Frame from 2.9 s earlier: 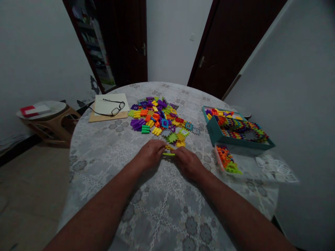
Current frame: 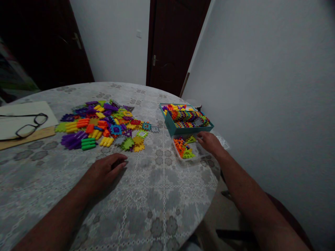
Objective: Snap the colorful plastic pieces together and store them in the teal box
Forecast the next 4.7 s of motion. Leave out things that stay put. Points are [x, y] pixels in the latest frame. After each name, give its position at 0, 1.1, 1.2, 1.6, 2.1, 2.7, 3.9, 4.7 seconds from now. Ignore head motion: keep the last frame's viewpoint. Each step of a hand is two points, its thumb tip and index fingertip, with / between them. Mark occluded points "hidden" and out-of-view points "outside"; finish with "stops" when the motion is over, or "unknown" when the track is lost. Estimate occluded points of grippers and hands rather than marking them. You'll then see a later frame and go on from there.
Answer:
purple triangular piece: hidden hidden hidden [122, 157] [122, 157] hidden [125, 154] [193, 142]
stack of green and yellow square pieces: [128, 144] [127, 151] [126, 152] [123, 150] [112, 153] [117, 154] [110, 154] [111, 152]
left hand: [126, 164]/[126, 161] [120, 163]/[124, 153] [120, 164]/[124, 153] [115, 157]/[118, 154] [106, 155]/[111, 155] [111, 162]/[119, 156] [106, 156]/[108, 151] [106, 154]/[106, 150]
right hand: [198, 139]/[197, 138] [131, 156]/[129, 146] [130, 157]/[128, 150] [135, 150]/[130, 142] [139, 144]/[135, 139] [123, 156]/[121, 154] [129, 158]/[121, 156] [197, 142]/[193, 142]

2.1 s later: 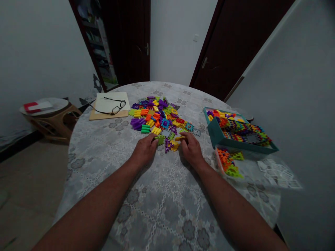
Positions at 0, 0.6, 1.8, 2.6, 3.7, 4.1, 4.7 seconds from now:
purple triangular piece: [168, 145] hidden [171, 144] [240, 158] [238, 159] stops
left hand: [157, 140]/[159, 141] [160, 147]/[166, 145] [156, 141]/[157, 138] stops
right hand: [183, 140]/[180, 134] [169, 146]/[167, 143] [173, 149]/[168, 145] [245, 160]/[240, 158] [241, 164]/[245, 164] [239, 161]/[242, 160] [242, 165]/[241, 164]

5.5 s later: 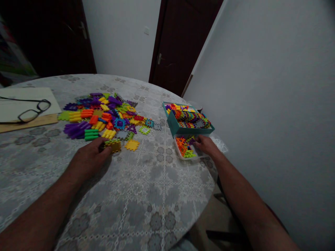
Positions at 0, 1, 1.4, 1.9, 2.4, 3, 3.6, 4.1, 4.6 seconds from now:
stack of green and yellow square pieces: [113, 146] [116, 146] [119, 148] [123, 151] [122, 151] [125, 153] [124, 153] [125, 154] [119, 151]
yellow square piece: [132, 145] [132, 145] [133, 146] [125, 150] [122, 150] [125, 152] [123, 152] [124, 153] [118, 151]
light green square frame piece: [144, 130] [144, 130] [144, 130] [144, 130] [144, 130] [143, 139] [123, 150] [124, 152] [118, 149]
left hand: [110, 147]/[109, 144] [111, 148]/[114, 145] [113, 152]/[116, 147] [116, 153]/[119, 146] [118, 154]/[124, 150] [119, 157]/[125, 153] [117, 157]/[125, 143] [119, 158]/[126, 151] [113, 158]/[119, 152]
right hand: [195, 143]/[197, 143] [142, 148]/[139, 138] [133, 151]/[135, 142] [133, 153]/[123, 145] [134, 154]/[123, 149] [143, 143]/[145, 141] [129, 146]/[133, 155] [131, 146]/[131, 154] [127, 143]/[124, 140]

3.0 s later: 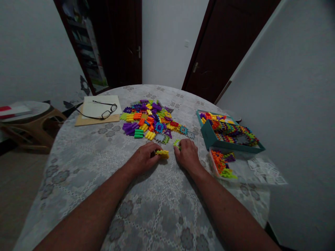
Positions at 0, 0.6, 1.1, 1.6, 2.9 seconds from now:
light green square frame piece: [177, 144] [162, 151] [162, 153] [157, 149] [158, 149]
gray square piece: [160, 137] [160, 137] [160, 137] [161, 142] [159, 147]
left hand: [158, 156]/[162, 153] [155, 155]/[163, 144] [157, 157]/[163, 152] [153, 156]/[158, 152] [153, 155]/[160, 147]
right hand: [176, 147]/[179, 146] [167, 148]/[169, 157] [169, 148]/[167, 156] [163, 144]/[161, 141] [166, 144]/[165, 142]

